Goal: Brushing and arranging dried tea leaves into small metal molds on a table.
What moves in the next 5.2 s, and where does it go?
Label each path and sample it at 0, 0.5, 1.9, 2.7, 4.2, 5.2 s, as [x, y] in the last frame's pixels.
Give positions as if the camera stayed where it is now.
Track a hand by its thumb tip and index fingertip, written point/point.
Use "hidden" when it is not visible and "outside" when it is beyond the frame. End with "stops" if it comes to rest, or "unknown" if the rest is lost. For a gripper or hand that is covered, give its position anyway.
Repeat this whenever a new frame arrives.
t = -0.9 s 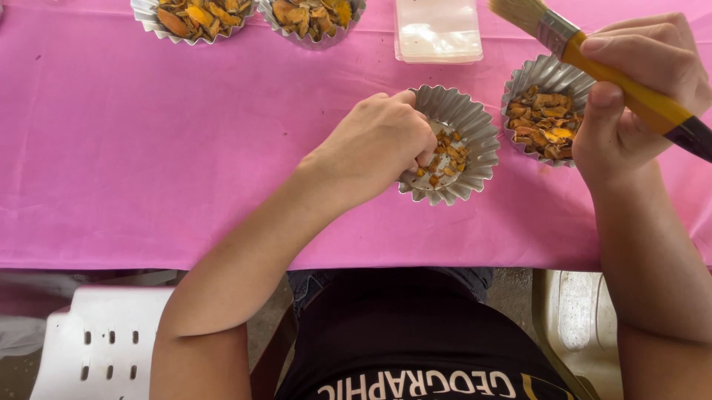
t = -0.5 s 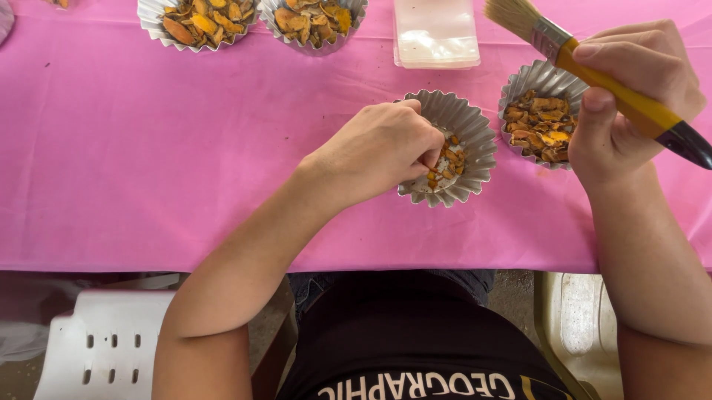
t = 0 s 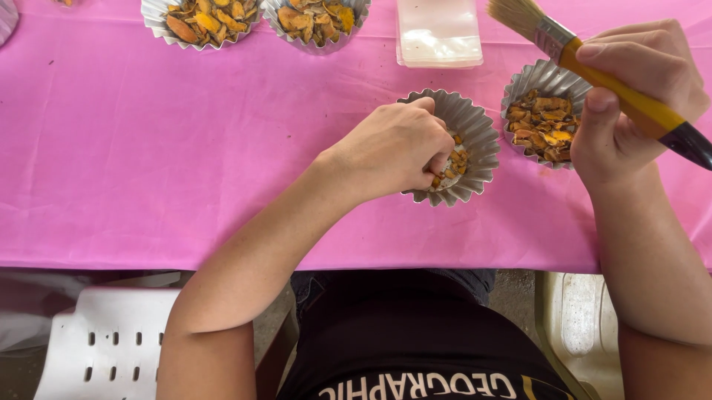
yellow-handled paintbrush: [607, 80] [607, 80] [594, 138] [612, 106] [605, 123] [581, 125]
small dried orange-brown tea piece: hidden hidden [442, 77] [461, 75] [455, 76] hidden
left hand: [418, 169]/[413, 178] [432, 183]/[465, 164] [438, 85]/[419, 38] [450, 80]/[438, 36] [453, 84]/[436, 21] [455, 101]/[480, 14]
right hand: [604, 92]/[592, 55] [603, 93]/[591, 55] [610, 170]/[576, 124] [640, 119]/[601, 80] [612, 132]/[580, 99] [581, 116]/[553, 114]

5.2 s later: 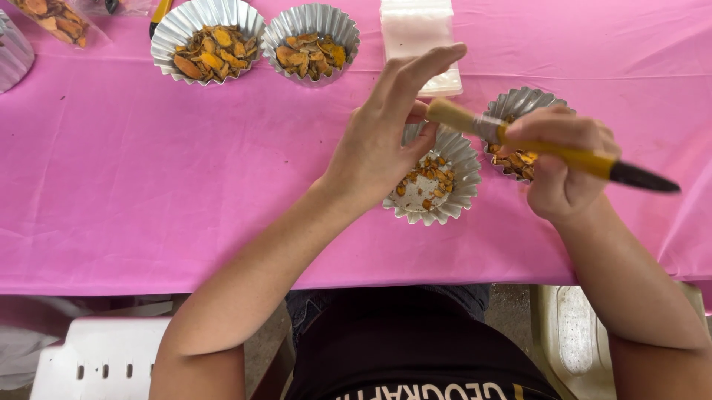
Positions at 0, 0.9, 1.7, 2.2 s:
yellow-handled paintbrush: [547, 146] [590, 151] [611, 116] [602, 149]
left hand: [437, 126]/[451, 54] [443, 120]/[479, 82] [453, 128]/[421, 22] [460, 140]/[427, 26]
right hand: [546, 138]/[523, 136] [619, 174]/[577, 135] [641, 124]/[599, 97] [650, 168]/[605, 133]

